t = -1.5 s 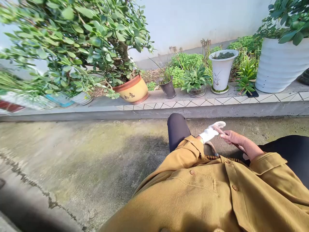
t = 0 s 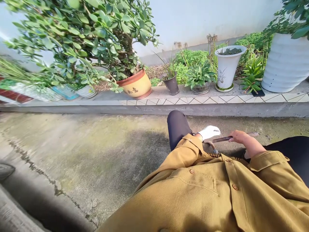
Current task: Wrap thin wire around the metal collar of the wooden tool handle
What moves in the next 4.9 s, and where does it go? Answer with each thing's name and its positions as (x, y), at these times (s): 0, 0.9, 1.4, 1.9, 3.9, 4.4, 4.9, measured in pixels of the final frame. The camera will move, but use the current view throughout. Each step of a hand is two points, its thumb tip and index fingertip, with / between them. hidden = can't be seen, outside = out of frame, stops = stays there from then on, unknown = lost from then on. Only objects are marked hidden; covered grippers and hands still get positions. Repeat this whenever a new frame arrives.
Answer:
wooden tool handle with metal collar: (234, 137) (238, 135) (236, 128) (234, 144) hidden (239, 134) (231, 109)
right hand: (227, 142)/(229, 140) (231, 136)/(229, 135) (229, 125)/(228, 128) (229, 150)/(230, 148) unknown

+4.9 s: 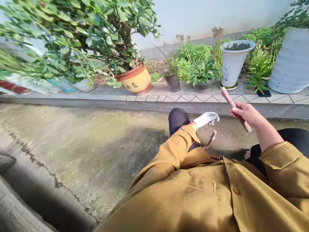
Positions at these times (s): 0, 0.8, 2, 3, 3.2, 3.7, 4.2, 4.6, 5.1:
wooden tool handle with metal collar: (236, 110) (232, 100) (223, 100) (229, 105) (226, 110) (229, 96) (223, 113) (227, 98) (224, 114)
thin metal wire: (224, 116) hidden (214, 103) (216, 108) (209, 110) (216, 103) (211, 110) (216, 101) (212, 112)
left hand: (219, 117)/(219, 121) (217, 101)/(216, 105) (210, 109)/(208, 113) (208, 109)/(209, 112) (209, 106)/(208, 110) (210, 111)/(210, 113) (209, 103)/(209, 106) (212, 109)/(211, 113) (211, 108)/(210, 111)
right hand: (228, 111)/(228, 112) (223, 101)/(220, 101) (215, 98)/(216, 99) (220, 106)/(221, 104) (216, 113)/(215, 113) (222, 95)/(223, 97) (218, 118)/(219, 121) (219, 98)/(220, 101) (219, 120)/(221, 121)

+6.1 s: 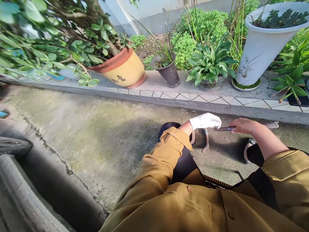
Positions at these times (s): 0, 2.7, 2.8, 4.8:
wooden tool handle with metal collar: (244, 128) (234, 121) (237, 117) (244, 131)
thin metal wire: (221, 126) (223, 119) (224, 115) (221, 129)
right hand: (232, 132)/(233, 133) (229, 120)/(229, 125) (231, 114)/(231, 119) (233, 137)/(235, 137)

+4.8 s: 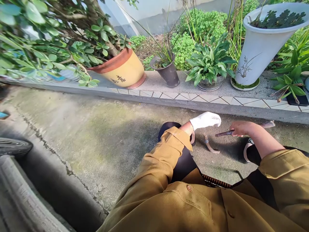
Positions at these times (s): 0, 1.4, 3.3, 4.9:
wooden tool handle with metal collar: (243, 130) (238, 119) (235, 135) (235, 136)
thin metal wire: (221, 128) (225, 118) (224, 129) (222, 130)
right hand: (232, 136)/(234, 136) (233, 121)/(233, 123) (233, 140)/(236, 140) (233, 144)/(234, 145)

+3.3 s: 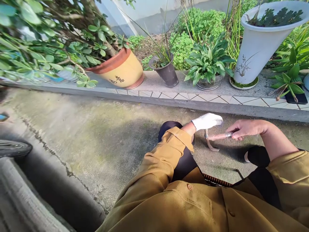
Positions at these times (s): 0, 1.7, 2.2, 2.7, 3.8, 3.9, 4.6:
wooden tool handle with metal collar: (234, 134) (234, 135) (247, 116) (235, 134) (233, 131) (236, 118) (236, 135)
thin metal wire: (224, 128) (221, 129) (228, 119) (221, 128) (222, 126) (224, 117) (222, 129)
right hand: (232, 139)/(235, 139) (232, 142)/(233, 144) (234, 115)/(234, 116) (226, 142)/(230, 143) (229, 136)/(228, 135) (230, 119)/(229, 121) (229, 141)/(234, 141)

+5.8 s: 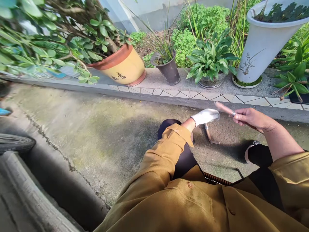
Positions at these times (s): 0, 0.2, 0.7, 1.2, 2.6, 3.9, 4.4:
wooden tool handle with metal collar: (239, 117) (245, 111) (234, 135) (248, 111) (244, 128) (233, 125) (242, 120)
thin metal wire: (225, 115) (228, 115) (224, 131) (231, 119) (224, 126) (222, 121) (226, 122)
left hand: (219, 118)/(218, 121) (223, 125)/(222, 128) (223, 126)/(220, 128) (225, 131)/(222, 134) (221, 123)/(219, 124) (218, 117)/(216, 120) (222, 130)/(220, 133)
right hand: (231, 119)/(231, 121) (235, 106)/(237, 111) (230, 142)/(234, 142) (238, 108)/(240, 111) (228, 133)/(232, 133) (223, 130)/(224, 129) (230, 118)/(233, 117)

